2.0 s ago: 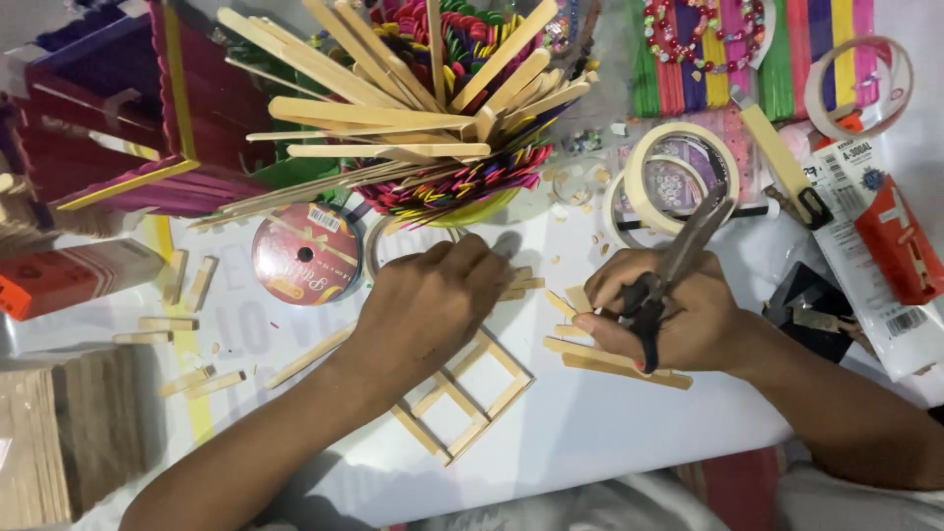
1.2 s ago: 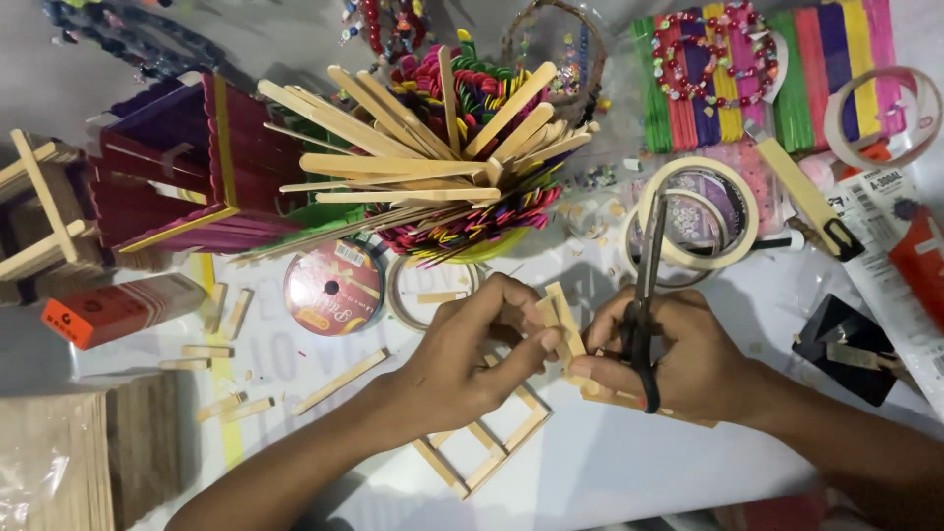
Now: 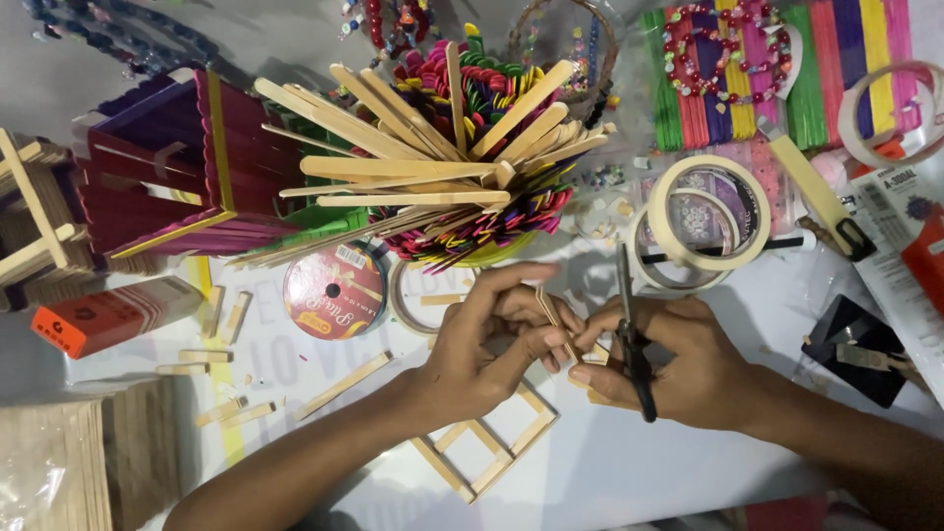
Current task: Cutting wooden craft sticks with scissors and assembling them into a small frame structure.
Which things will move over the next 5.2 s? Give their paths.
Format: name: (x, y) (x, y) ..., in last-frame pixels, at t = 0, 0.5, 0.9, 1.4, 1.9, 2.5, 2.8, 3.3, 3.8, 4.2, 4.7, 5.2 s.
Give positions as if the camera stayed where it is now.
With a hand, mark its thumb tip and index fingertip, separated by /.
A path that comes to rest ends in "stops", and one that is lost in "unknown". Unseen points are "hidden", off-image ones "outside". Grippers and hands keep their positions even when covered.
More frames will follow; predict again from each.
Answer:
black-handled scissors: (630, 333) (635, 324) (641, 327) (650, 370) (762, 296) (767, 238) (761, 256) (689, 318) (669, 324) (618, 381) (602, 362) (598, 360)
trimmed wooden craft stick: (555, 326) (564, 330) (556, 334) (533, 322) (575, 327) (612, 343) (619, 338) (577, 371) hidden hidden hidden hidden
plain wooden craft stick: (565, 327) (572, 336) (565, 337) (548, 328) (585, 323) (619, 334) (623, 332) (585, 361) (580, 359) (534, 341) stops
left hand: (556, 332)/(550, 271) (564, 332)/(567, 281) (551, 337)/(546, 287) (531, 325)/(510, 278) (553, 341)/(529, 335) (578, 423)/(592, 373) (585, 429)/(590, 389) (574, 375)/(581, 349) (572, 377)/(573, 359) (526, 367)/(530, 339) (529, 361)/(552, 338) (527, 364)/(537, 343)
right hand: (581, 365)/(583, 340) (578, 367)/(587, 352) (579, 366)/(592, 346) (583, 352)/(590, 353) (646, 317)/(650, 295) (661, 286)/(661, 272) (655, 303)/(653, 261) (605, 349)/(601, 300) (595, 358)/(593, 310) (593, 466)/(566, 355) (609, 475)/(612, 404) (616, 476)/(586, 390)

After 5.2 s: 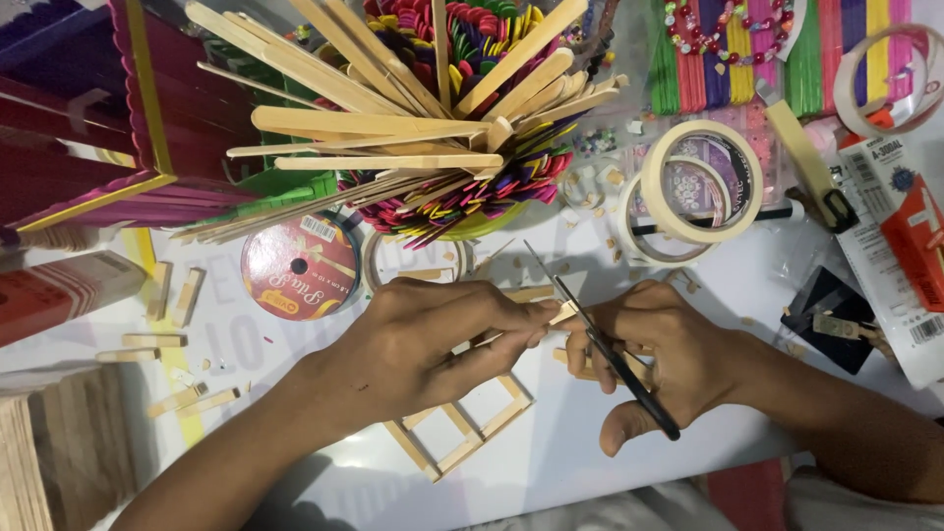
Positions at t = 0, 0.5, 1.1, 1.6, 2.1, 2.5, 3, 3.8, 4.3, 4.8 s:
black-handled scissors: (594, 336) (594, 339) (593, 336) (590, 336) (591, 341) (593, 350) (592, 350) (667, 286) (586, 288) (627, 294)
plain wooden craft stick: (534, 324) (533, 325) (535, 324) (532, 324) (535, 329) (537, 341) (538, 346) (516, 326) (518, 296) hidden
plain wooden craft stick: (635, 360) (635, 360) (635, 360) (635, 360) (635, 360) (635, 360) (635, 360) (635, 360) (635, 360) (605, 333)
left hand: (525, 345)/(536, 321) (525, 346)/(540, 326) (530, 340)/(545, 321) (529, 344)/(543, 321) (526, 351)/(540, 328) (537, 360)/(552, 340) (536, 365)/(550, 344) (519, 332)/(553, 312) (510, 308)/(525, 292) (536, 325)/(550, 290)
right hand: (615, 457)/(579, 367) (602, 458)/(604, 381) (604, 459)/(590, 376) (591, 453)/(596, 368) (585, 456)/(588, 366) (592, 475)/(605, 386) (588, 474)/(609, 384) (598, 351)/(613, 223) (583, 323)/(597, 290) (619, 337)/(598, 293)

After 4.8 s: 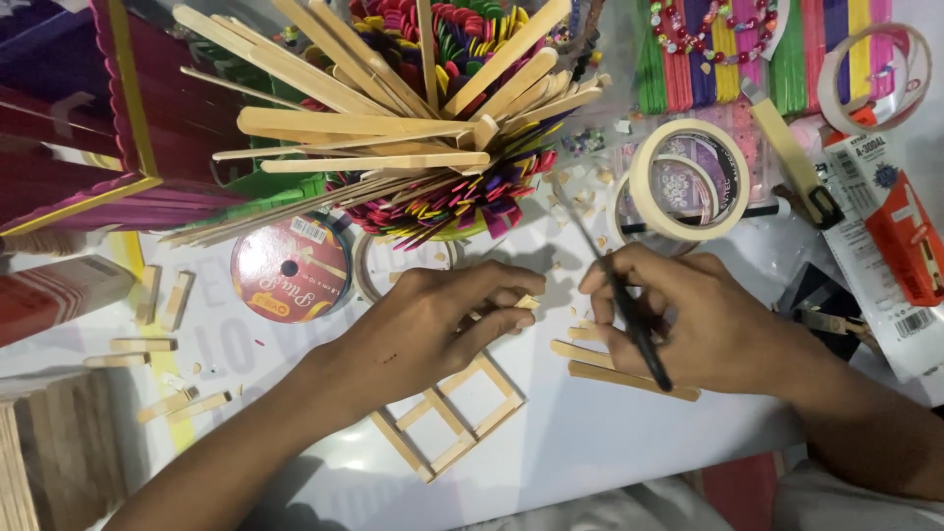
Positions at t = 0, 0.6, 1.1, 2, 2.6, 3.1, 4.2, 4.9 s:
black-handled scissors: (617, 292) (644, 271) (654, 276) (637, 282) (629, 304) (631, 308) (630, 310) (632, 315)
plain wooden craft stick: (593, 330) (591, 357) (578, 377) (568, 268) (557, 264) (564, 268) (559, 269) (566, 282)
left hand: (525, 323)/(539, 288) (519, 307)/(513, 285) (578, 367)/(560, 345) (561, 266)/(592, 241) (569, 276)/(602, 270) (569, 285)/(603, 273) (572, 283)/(604, 267) (574, 297)/(614, 283)
right hand: (609, 335)/(588, 292) (599, 341)/(601, 298) (595, 351)/(612, 311) (596, 376)/(615, 308) (616, 418)/(620, 335) (621, 424)/(624, 341) (608, 417)/(630, 346) (611, 431)/(626, 352)

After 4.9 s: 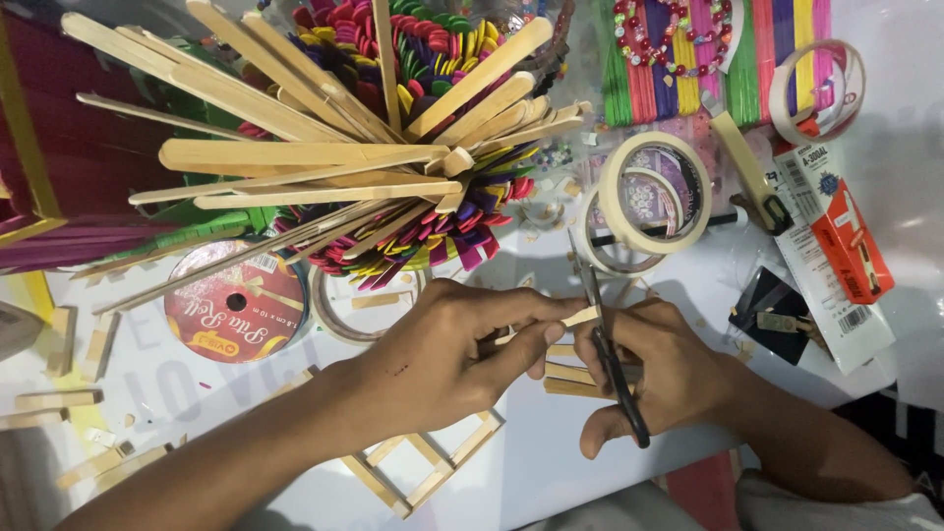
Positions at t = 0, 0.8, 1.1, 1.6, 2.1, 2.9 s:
black-handled scissors: (605, 336) (654, 292) (650, 300) (645, 345) (634, 329) (646, 267)
trimmed wooden craft stick: hidden (503, 304) (504, 308) (522, 330) (522, 314) (555, 314)
plain wooden craft stick: (546, 327) (497, 310) hidden hidden hidden hidden
plain wooden craft stick: (584, 351) (592, 353) (594, 353) (586, 369) (561, 344) (566, 310)
left hand: (549, 329)/(590, 311) (470, 312)/(478, 313) (475, 308)/(479, 318) (554, 340)/(547, 326) (549, 320)/(548, 327) (552, 311)/(563, 295)
right hand: (590, 460)/(599, 373) (586, 402)/(607, 326) (579, 402)/(598, 330) (560, 387)/(587, 352) (559, 360)/(585, 334) (569, 333)/(594, 303)

